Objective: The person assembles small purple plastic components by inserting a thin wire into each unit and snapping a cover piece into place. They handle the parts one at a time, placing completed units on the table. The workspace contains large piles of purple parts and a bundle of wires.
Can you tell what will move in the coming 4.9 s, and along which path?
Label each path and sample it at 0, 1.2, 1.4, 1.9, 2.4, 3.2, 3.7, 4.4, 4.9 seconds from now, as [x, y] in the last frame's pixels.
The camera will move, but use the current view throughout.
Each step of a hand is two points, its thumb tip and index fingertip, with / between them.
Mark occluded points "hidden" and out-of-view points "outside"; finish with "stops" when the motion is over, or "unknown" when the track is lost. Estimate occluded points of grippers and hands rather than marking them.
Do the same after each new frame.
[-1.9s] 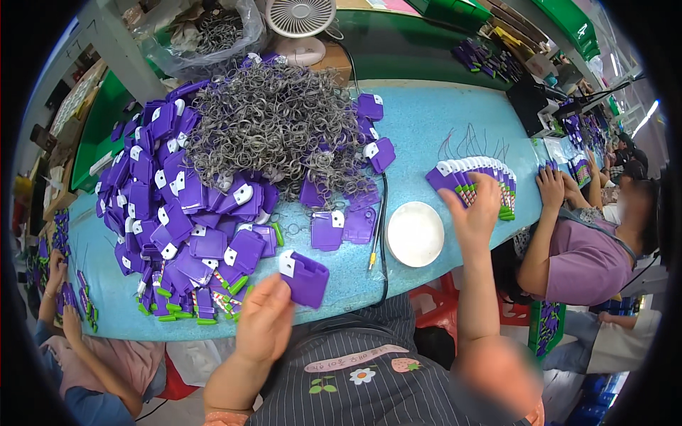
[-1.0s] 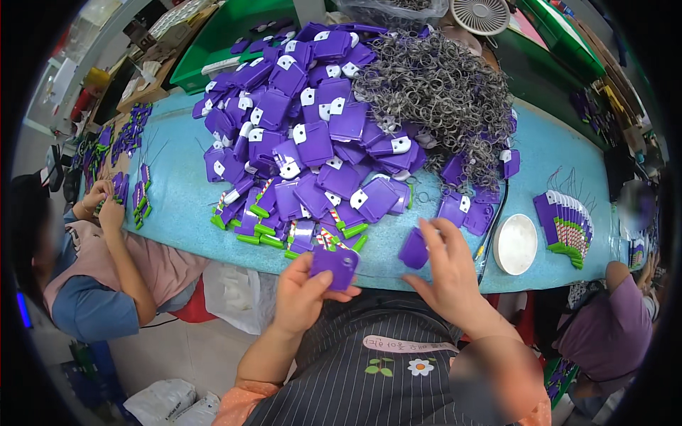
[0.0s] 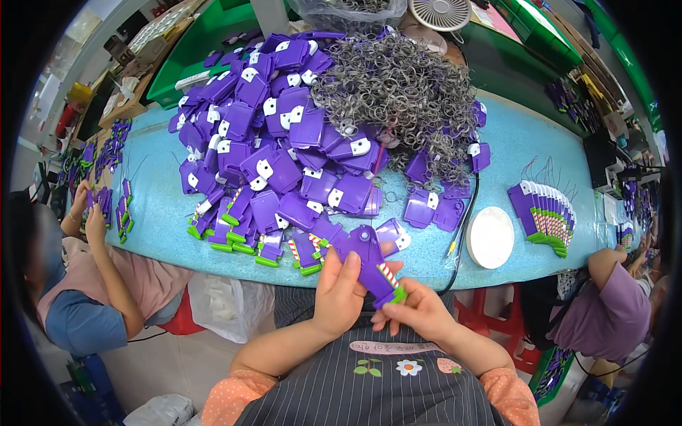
purple plastic base shell: [358, 247] [372, 286] [372, 288] [386, 306] [372, 286] [352, 265] [366, 260] [393, 227] [372, 207]
purple striped piece with green end: [378, 281] [376, 314] [375, 313] hidden hidden [371, 297] [379, 294] [407, 270] [391, 254]
small metal coil spring: hidden hidden hidden hidden hidden hidden [424, 213] [422, 237] [449, 254]
left hand: [346, 251]/[363, 236] [374, 300]/[381, 279] [375, 300]/[381, 279] [385, 317]/[390, 296] [374, 291]/[369, 274] [360, 283]/[364, 257] [371, 268]/[373, 247] [395, 238]/[400, 222] [377, 221]/[384, 208]
right hand: [387, 308]/[383, 301] [399, 281]/[405, 277] [396, 278]/[406, 278] [393, 275]/[401, 272] [388, 285]/[381, 264] [406, 209]/[412, 199] [426, 216]/[433, 216] [427, 245]/[434, 239] [453, 259]/[458, 259]

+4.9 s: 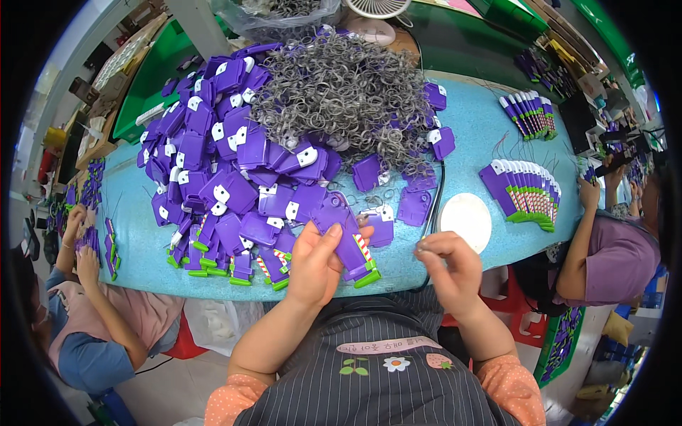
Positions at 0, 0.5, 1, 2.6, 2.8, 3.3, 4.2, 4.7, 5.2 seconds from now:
purple plastic base shell: [331, 214] [343, 249] [372, 279] hidden hidden hidden hidden hidden hidden
purple cover with white tab: [377, 226] [377, 226] [377, 226] [362, 316] [361, 307] [360, 317] [353, 297] [493, 179] [478, 180]
purple striped piece with green end: [357, 259] [360, 286] [367, 319] [359, 353] [357, 346] [364, 338] [365, 312] [500, 196] [493, 207]
small metal coil spring: [419, 250] [481, 225] [395, 280] hidden hidden hidden hidden hidden hidden
left hand: [338, 227]/[345, 213] [348, 264]/[350, 240] [370, 299]/[381, 270] [367, 340]/[373, 306] [362, 323]/[369, 306] [364, 327]/[367, 311] [356, 306]/[353, 294] [255, 243]/[258, 223] [343, 315]/[348, 278]
right hand: [423, 255]/[430, 254] [486, 231]/[491, 233] [405, 285]/[405, 282] [375, 313]/[366, 295] [376, 302]/[378, 280] [375, 321]/[382, 306] [368, 310]/[371, 301] [508, 185]/[519, 180] [350, 317]/[344, 262]

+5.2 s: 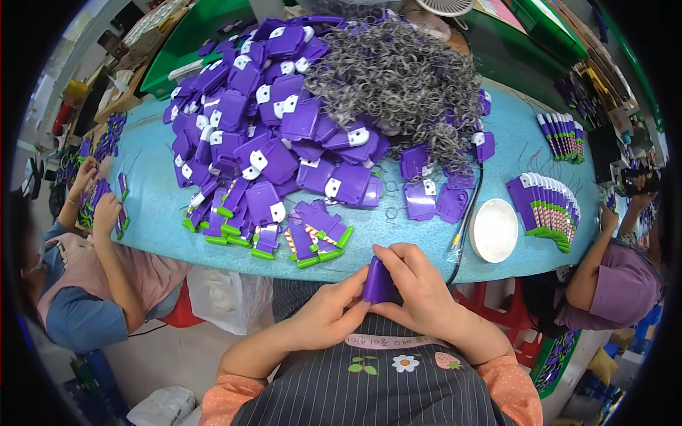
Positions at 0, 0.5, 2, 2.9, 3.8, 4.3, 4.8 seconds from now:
purple plastic base shell: [373, 281] [321, 261] [353, 279] [357, 287] [361, 283] [359, 284] [359, 267]
purple cover with white tab: [382, 281] [422, 248] [412, 253] stops
purple striped piece with green end: hidden [322, 224] [358, 316] [353, 306] [349, 315] [348, 319] [370, 308]
left hand: [368, 303]/[377, 266] [313, 262]/[323, 251] [352, 292]/[364, 269] [360, 300]/[362, 278] [360, 292]/[358, 271] [353, 296]/[365, 280] [361, 281]/[368, 252]
right hand: [374, 306]/[380, 248] [370, 261]/[351, 222] [385, 278]/[387, 269] [381, 277]/[386, 268] [372, 282]/[364, 265] [398, 248]/[401, 243] [420, 271]/[424, 267]

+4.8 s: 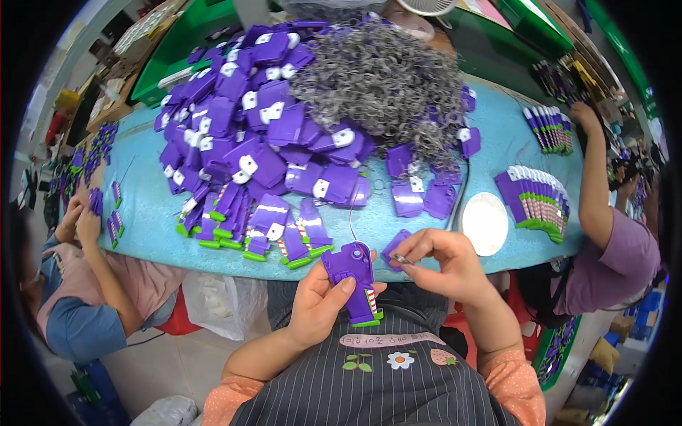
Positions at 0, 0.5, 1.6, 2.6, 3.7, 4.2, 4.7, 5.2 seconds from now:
purple plastic base shell: [348, 265] [370, 268] [392, 278] [364, 290] hidden hidden hidden hidden
purple cover with white tab: [397, 249] [397, 249] [397, 249] [400, 254] [375, 294] [346, 269] [364, 272] [524, 169]
purple striped piece with green end: [362, 306] [385, 304] [393, 312] [366, 331] [379, 323] [386, 292] [389, 295] [526, 202]
small metal coil spring: [399, 258] [493, 247] [441, 279] [375, 279] hidden hidden hidden hidden
left hand: [351, 278]/[357, 250] [372, 281]/[381, 261] [387, 296]/[401, 271] [363, 310]/[370, 283] [362, 307]/[371, 290] [342, 280]/[346, 258] [360, 282]/[364, 267] [336, 207]/[324, 179]
right hand: [410, 267]/[413, 263] [495, 260]/[497, 250] [452, 285]/[453, 277] [402, 264]/[419, 245] [387, 289]/[391, 286] [386, 309]/[393, 297] [381, 296]/[383, 290] [526, 191]/[532, 183]

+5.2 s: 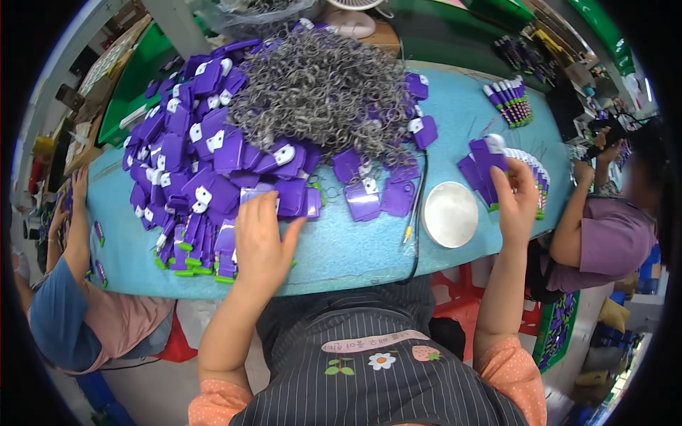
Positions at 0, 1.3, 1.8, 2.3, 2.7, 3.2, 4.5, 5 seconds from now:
purple cover with white tab: [487, 152] [462, 166] stops
purple striped piece with green end: [493, 186] [480, 193] stops
purple plastic base shell: hidden [257, 276] [271, 266] [340, 296] [318, 280] [332, 294] [324, 281] [335, 292]
purple cover with white tab: hidden [334, 257] [345, 249] stops
purple striped piece with green end: hidden [277, 244] [347, 269] [328, 336] [324, 317] [333, 316] [337, 313] [329, 326]
left hand: [294, 221]/[278, 196] [246, 277]/[258, 264] [264, 272]/[275, 255] [333, 302]/[346, 291] [315, 294]/[328, 271] [336, 308]/[335, 286] [329, 298]/[329, 273] [334, 307]/[342, 286]
right hand: [493, 174]/[499, 165] [336, 280]/[318, 237] [371, 305]/[373, 275] [363, 236]/[349, 219] [353, 277]/[350, 264] [353, 284]/[355, 273] [350, 283]/[338, 270] [362, 271]/[356, 266]

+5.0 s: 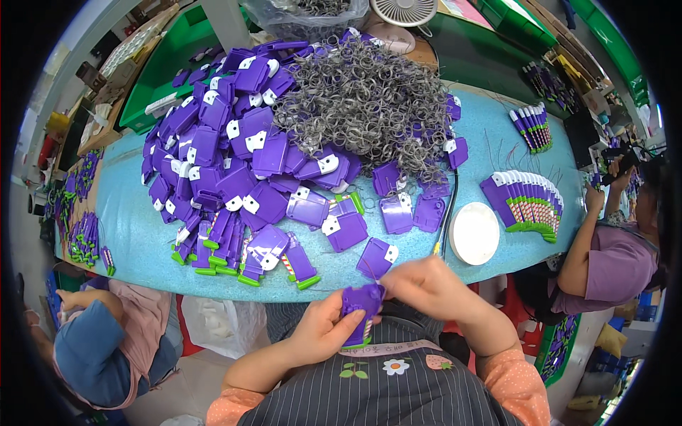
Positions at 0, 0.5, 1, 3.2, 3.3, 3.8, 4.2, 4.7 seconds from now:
purple plastic base shell: [362, 300] [340, 299] [330, 278] [380, 293] [383, 300] [363, 315] [357, 309] [367, 314]
purple cover with white tab: [377, 259] [377, 259] [377, 259] [377, 259] [377, 259] [379, 259] [390, 260] [396, 312]
purple striped piece with green end: [357, 333] [351, 335] [349, 314] [376, 328] [373, 332] [356, 358] [354, 351] [365, 352]
small metal coil spring: hidden [407, 203] [435, 255] [396, 287] [398, 290] [376, 305] [364, 294] [378, 300]
left hand: [361, 315]/[369, 295] [344, 311]/[349, 290] [334, 290]/[336, 270] [374, 310]/[385, 285] [380, 317]/[393, 295] [361, 335]/[375, 304] [359, 329]/[365, 298] [367, 338]/[372, 305]
right hand: [393, 282]/[387, 276] [410, 210]/[411, 205] [436, 257]/[436, 248] [405, 296]/[404, 291] [409, 296]/[409, 284] [390, 269]/[399, 250] [395, 271]/[408, 252] [406, 308]/[407, 299]

